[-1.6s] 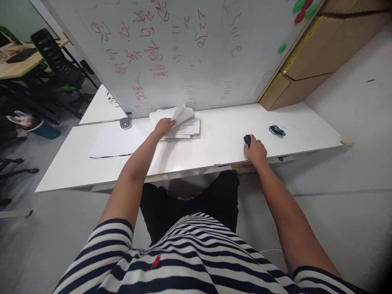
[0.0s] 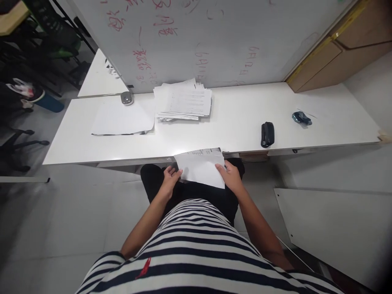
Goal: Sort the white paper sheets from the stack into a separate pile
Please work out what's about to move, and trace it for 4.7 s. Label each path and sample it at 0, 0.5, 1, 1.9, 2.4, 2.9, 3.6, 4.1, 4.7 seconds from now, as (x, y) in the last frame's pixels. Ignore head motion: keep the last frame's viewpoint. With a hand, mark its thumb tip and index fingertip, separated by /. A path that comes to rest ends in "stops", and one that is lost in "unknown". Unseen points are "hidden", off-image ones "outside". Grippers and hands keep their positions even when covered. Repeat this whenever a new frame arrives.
black stapler: (267, 134) (267, 134) (267, 134) (244, 137) (177, 142) (176, 141) (171, 144) (175, 144) (173, 140)
set of white paper sheets: (200, 167) (192, 132) (202, 137) (272, 175) (210, 158) (206, 159) (202, 160) (200, 162) (217, 159)
left hand: (181, 170)/(176, 165) (180, 138)/(178, 132) (190, 140)/(189, 137) (244, 138)/(245, 134) (178, 146)/(180, 140) (179, 146)/(178, 141) (190, 132)/(187, 127) (176, 131)/(176, 127) (175, 142)/(172, 137)
right hand: (217, 165)/(216, 165) (211, 141)/(208, 136) (218, 146)/(216, 146) (283, 192)/(279, 189) (226, 162)/(224, 159) (222, 162)/(219, 159) (217, 164)/(215, 160) (216, 164)/(213, 161) (238, 162)/(235, 159)

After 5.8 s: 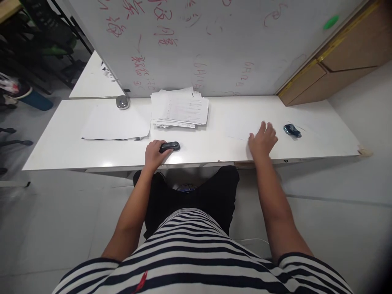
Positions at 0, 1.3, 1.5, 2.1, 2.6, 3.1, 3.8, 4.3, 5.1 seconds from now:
black stapler: (169, 147) (166, 147) (166, 148) (160, 145) (155, 148) stops
set of white paper sheets: (246, 132) (233, 108) stops
set of white paper sheets: hidden hidden hidden (183, 108) (185, 109) (219, 105) (183, 117) (184, 118) (200, 146)
left hand: (171, 150)/(167, 144) (171, 149)/(167, 144) (171, 149)/(167, 144) (166, 146)/(160, 142) (164, 146)/(156, 140) (185, 124)/(191, 118) (184, 128)/(184, 128) (187, 124)/(180, 110) (181, 149)/(176, 149)
right hand: (250, 133)/(261, 122) (226, 121)/(230, 118) (221, 121)/(225, 113) (197, 125)/(191, 114) (198, 119)/(197, 109) (229, 127)/(227, 119) (194, 122)/(189, 117) (204, 126)/(199, 121) (219, 150)/(231, 134)

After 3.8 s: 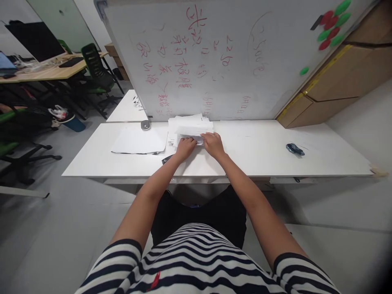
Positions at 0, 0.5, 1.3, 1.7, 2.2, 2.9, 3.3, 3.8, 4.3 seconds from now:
black stapler: (168, 159) (168, 159) (168, 159) (168, 159) (168, 159) (177, 159) (177, 160) stops
set of white paper sheets: (195, 136) (197, 135) (210, 159) (209, 161) (207, 162) (213, 173) (203, 175) (201, 176) (201, 178)
left hand: (195, 144)/(195, 144) (199, 140)/(194, 129) (194, 160)/(189, 161) (194, 161)/(190, 158) (195, 165)/(195, 163) (177, 164)/(175, 159) (178, 166)/(176, 160) (184, 148)/(185, 146) (190, 149)/(187, 143)
right hand: (204, 139)/(200, 136) (213, 142)/(209, 138) (226, 163)/(237, 150) (225, 158)/(228, 151) (219, 165)/(221, 162) (224, 181)/(226, 177) (215, 180)/(217, 176) stops

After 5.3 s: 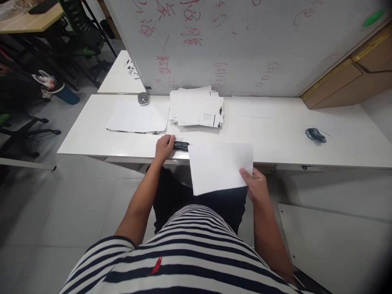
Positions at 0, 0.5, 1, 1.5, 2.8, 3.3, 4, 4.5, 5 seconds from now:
set of white paper sheets: (220, 167) (219, 163) (257, 103) (252, 104) (254, 108) stops
right hand: (242, 171)/(241, 166) (239, 169)/(237, 164) (272, 106)/(273, 108) (267, 103)/(274, 100) (202, 118)/(200, 119) (200, 117)/(198, 114) (203, 120)/(200, 118) (205, 124)/(197, 115) (208, 110)/(206, 100)

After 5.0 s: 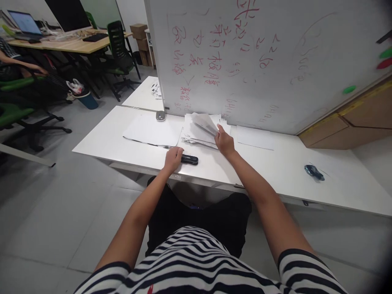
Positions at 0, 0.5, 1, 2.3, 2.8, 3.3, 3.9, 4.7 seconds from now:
set of white paper sheets: (206, 127) (222, 129) (250, 143) (266, 165) (274, 160) (263, 160) (257, 169) (262, 168)
white sheets with printed table: hidden hidden (229, 136) (212, 113) (224, 129) stops
left hand: (181, 150)/(183, 155) (222, 149)/(223, 146) (230, 155)/(228, 159) (209, 118)/(202, 115) (260, 186)/(256, 162) (249, 179)/(251, 160) (244, 181)/(243, 170) (243, 181)/(245, 174)
right hand: (218, 135)/(217, 127) (222, 157)/(219, 146) (243, 169)/(241, 156) (276, 175)/(278, 168) (265, 174)/(261, 167) (257, 176)/(249, 170) (250, 176)/(244, 172) (255, 180)/(246, 174)

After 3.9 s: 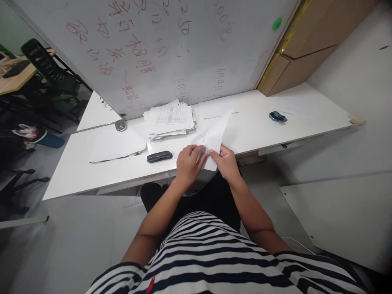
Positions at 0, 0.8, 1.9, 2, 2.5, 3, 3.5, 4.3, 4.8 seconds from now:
set of white paper sheets: (214, 140) (215, 137) (207, 151) (210, 140) (218, 141) (218, 141) (216, 142) (246, 143) (225, 150)
single white paper sheet: hidden hidden hidden hidden hidden hidden hidden (174, 120) (186, 144)
left hand: (206, 155)/(203, 146) (202, 157)/(205, 149) (203, 158)/(208, 151) (203, 158)/(208, 151) (204, 159)/(212, 152) (204, 159)/(210, 155) (206, 157)/(207, 159) (148, 104)/(158, 112) (177, 130)/(180, 137)
right hand: (210, 149)/(207, 147) (210, 152)/(206, 148) (210, 155)/(205, 153) (209, 155)/(206, 153) (209, 155)/(207, 157) (209, 156)/(207, 158) (209, 156)/(208, 155) (282, 151)/(283, 145) (244, 150)/(245, 146)

